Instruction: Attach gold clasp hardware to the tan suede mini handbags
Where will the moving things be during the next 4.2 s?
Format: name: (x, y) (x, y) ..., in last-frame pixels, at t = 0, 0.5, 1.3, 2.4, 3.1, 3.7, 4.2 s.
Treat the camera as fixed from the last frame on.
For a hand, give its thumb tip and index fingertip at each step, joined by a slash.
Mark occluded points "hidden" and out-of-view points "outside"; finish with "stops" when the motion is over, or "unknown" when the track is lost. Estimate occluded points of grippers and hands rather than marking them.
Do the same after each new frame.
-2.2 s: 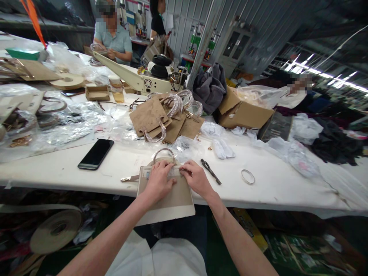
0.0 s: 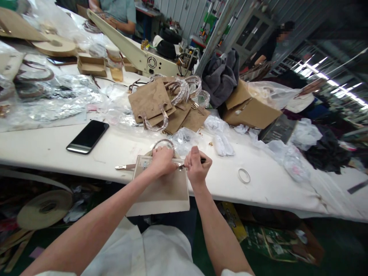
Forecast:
slim black metal hand tool: (193, 163) (190, 161) (185, 152) (189, 150) (192, 160) (217, 156) (219, 162)
left hand: (177, 164)/(173, 159) (175, 161)/(172, 158) (175, 164)/(172, 158) (174, 164)/(172, 161) (174, 165)/(173, 160) (171, 165)/(174, 159) (125, 165)/(122, 160)
right hand: (195, 148)/(193, 165) (188, 145)/(188, 163) (184, 128)/(189, 144) (185, 124)/(190, 143) (191, 144)/(188, 162) (206, 148)/(212, 159) (214, 144)/(217, 159)

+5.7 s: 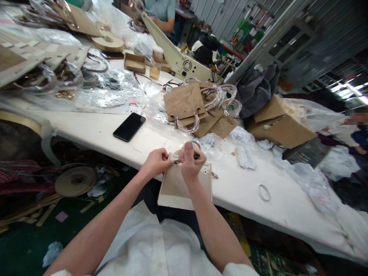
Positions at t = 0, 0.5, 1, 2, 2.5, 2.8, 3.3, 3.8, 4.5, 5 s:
beige-lined handbag panel with handle and clasps: (185, 186) (184, 185) (185, 185) (187, 186) (186, 183) (188, 185) (187, 181) (181, 182) (187, 170) (171, 123)
slim black metal hand tool: (187, 159) (188, 156) (192, 155) (188, 148) (191, 158) (188, 160) (239, 175) (242, 171) (243, 177) (243, 177)
left hand: (172, 162)/(168, 161) (171, 163)/(168, 161) (175, 163)/(168, 161) (175, 163)/(169, 161) (175, 163)/(169, 161) (175, 162)/(169, 161) (180, 163)/(170, 161) (183, 162)/(171, 161) (182, 156)/(171, 158) (154, 155)/(151, 160)
right hand: (190, 142)/(187, 159) (198, 130)/(194, 149) (200, 132)/(196, 151) (194, 119)/(193, 138) (198, 145)/(191, 161) (194, 143)/(187, 161) (242, 150)/(242, 163) (239, 163)/(237, 164) (217, 168)/(212, 165) (225, 104)/(212, 103)

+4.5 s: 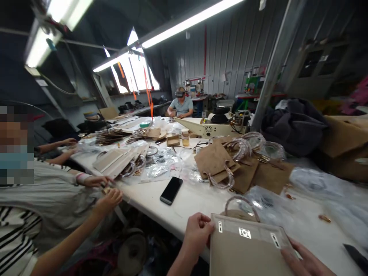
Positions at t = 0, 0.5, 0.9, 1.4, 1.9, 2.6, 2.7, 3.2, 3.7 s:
beige-lined handbag panel with handle and clasps: (250, 251) (207, 182) (166, 163) stops
tan suede handbag panel with wrapped handle: (213, 159) (213, 159) (212, 159) (211, 158) outside (250, 262) (250, 264) (237, 260) (241, 260)
left hand: (219, 222)/(211, 225) (189, 220)/(190, 227) unknown
right hand: (284, 247)/(280, 241) (231, 167)/(228, 164) (228, 169)/(220, 167) (228, 165)/(228, 169) (251, 173)/(289, 190) (273, 237)/(274, 225) (272, 239)/(273, 230) (273, 233)/(280, 239) (273, 231)/(280, 238)

